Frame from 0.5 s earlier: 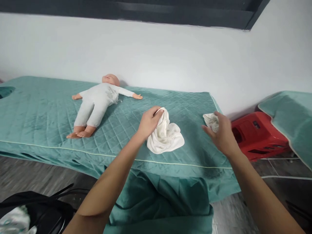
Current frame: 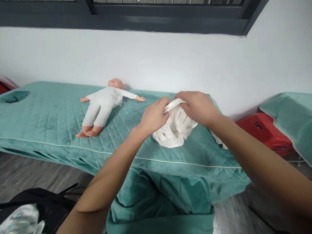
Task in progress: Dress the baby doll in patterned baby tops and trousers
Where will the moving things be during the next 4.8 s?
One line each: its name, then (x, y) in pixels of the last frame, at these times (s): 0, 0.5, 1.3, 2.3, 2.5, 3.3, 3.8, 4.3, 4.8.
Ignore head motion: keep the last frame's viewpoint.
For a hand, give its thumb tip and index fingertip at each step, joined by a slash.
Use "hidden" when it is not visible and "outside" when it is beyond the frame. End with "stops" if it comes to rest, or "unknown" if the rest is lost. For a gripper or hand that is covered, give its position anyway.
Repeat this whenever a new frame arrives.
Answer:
white patterned baby top: (174, 125) (181, 115) (169, 128) (168, 117) (168, 118) (168, 115) (167, 116) (170, 115) (173, 115)
left hand: (166, 112)/(171, 107) (145, 98)/(141, 95) (162, 115)/(160, 109) (162, 105)/(158, 102) (161, 105)/(157, 103) (162, 119)/(156, 114) (138, 131)/(136, 124) (139, 112)/(137, 107) (133, 107)/(132, 104)
right hand: (184, 103)/(176, 101) (220, 104)/(212, 103) (173, 118)/(179, 112) (173, 107)/(177, 102) (174, 107)/(178, 103) (173, 120)/(177, 114) (177, 150)/(178, 136) (150, 106)/(152, 103) (153, 108)/(155, 106)

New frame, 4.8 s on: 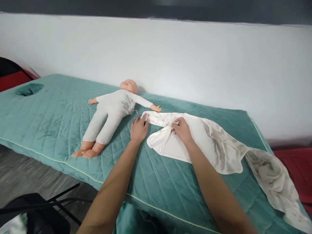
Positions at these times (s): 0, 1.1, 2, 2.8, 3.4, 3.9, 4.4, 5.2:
white patterned baby top: (197, 138) (204, 140) (203, 141) (201, 141) (198, 142) (184, 136) stops
left hand: (147, 120)/(146, 114) (179, 156)/(180, 152) (165, 140)/(163, 136) (178, 152)/(186, 147) (192, 161)/(193, 150) (214, 144)/(212, 136) (217, 136)/(216, 132) (218, 139)/(219, 136)
right hand: (173, 124)/(175, 123) (188, 126)/(187, 120) (181, 125)/(177, 121) (175, 123)/(178, 117) (221, 129)/(220, 122) (235, 133)/(237, 136) (233, 129)/(232, 128) (236, 132)/(234, 129)

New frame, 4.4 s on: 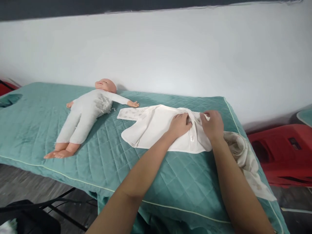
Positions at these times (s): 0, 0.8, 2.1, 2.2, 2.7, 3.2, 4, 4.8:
white patterned baby top: (165, 128) (165, 128) (164, 128) (164, 128) (165, 128) (166, 129) (189, 140) (189, 140)
baby doll: (88, 107) (88, 107) (88, 107) (88, 107) (88, 107) (88, 107) (88, 107) (95, 109)
left hand: (189, 123)/(189, 120) (190, 126)/(193, 124) (188, 129)/(188, 121) (188, 131)/(187, 123) (188, 156)/(190, 147) (187, 153)/(190, 151) (81, 119)/(82, 114) (72, 106)/(87, 112)
right hand: (202, 115)/(203, 114) (207, 118)/(207, 115) (206, 118)/(205, 110) (200, 117)/(198, 110) (194, 122)/(187, 119) (186, 127)/(180, 127) (147, 133)/(146, 119) (97, 89)/(108, 88)

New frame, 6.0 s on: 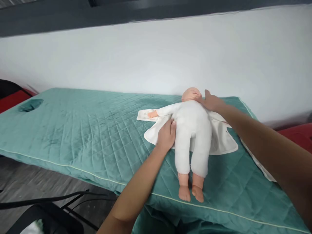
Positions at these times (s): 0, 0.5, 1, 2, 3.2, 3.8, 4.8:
white patterned baby top: (217, 136) (170, 135) (168, 134) (171, 134) (172, 132) (171, 132) (168, 116)
baby doll: (192, 124) (194, 126) (190, 128) (199, 129) (199, 123) (198, 123) (190, 125)
left hand: (174, 122)/(176, 120) (168, 120)/(170, 118) (162, 114)/(164, 115) (166, 114)/(167, 115) (169, 118)/(166, 120) (170, 115)/(167, 119) (191, 105)/(190, 107)
right hand: (195, 96)/(204, 94) (168, 112)/(165, 108) (168, 111)/(168, 108) (169, 112)/(173, 109) (216, 114)/(215, 114) (214, 114)/(215, 113) (202, 117)/(201, 109)

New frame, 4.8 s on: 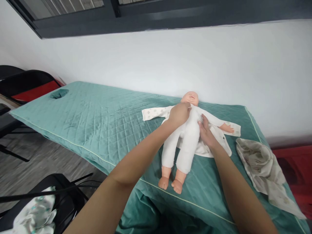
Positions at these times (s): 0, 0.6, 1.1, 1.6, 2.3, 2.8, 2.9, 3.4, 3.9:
white patterned baby top: (168, 116) (177, 123) (178, 123) (178, 124) (178, 124) (177, 123) stops
left hand: (189, 108)/(189, 110) (167, 139)/(170, 136) (148, 118)/(151, 111) (145, 117)/(151, 109) (150, 111)/(150, 107) (147, 108)/(146, 107) (148, 109)/(149, 107) (146, 107)/(147, 104) (151, 111)/(151, 105)
right hand: (199, 121)/(201, 114) (199, 121)/(202, 115) (201, 115)/(201, 112) (181, 106)/(180, 105) (185, 104)/(185, 103) (190, 104)/(188, 101) (190, 105)/(188, 101) (187, 104)/(186, 102) (218, 116)/(217, 115)

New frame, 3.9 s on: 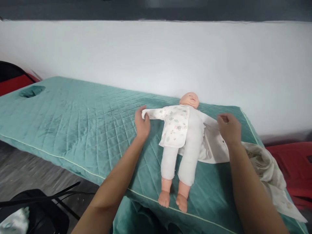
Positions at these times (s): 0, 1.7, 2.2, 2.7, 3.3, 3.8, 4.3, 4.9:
white patterned baby top: (176, 125) hidden (219, 139) (209, 124) (203, 126) (191, 125) (188, 125) (183, 126)
baby doll: (184, 130) (177, 126) (176, 127) (177, 131) (179, 130) stops
left hand: (148, 114)/(148, 107) (207, 125)/(211, 123) (208, 127)/(208, 125) (200, 120)/(199, 117) (201, 117)/(198, 118) (189, 108)/(187, 108) (183, 107)/(188, 103) (153, 143)/(156, 140)

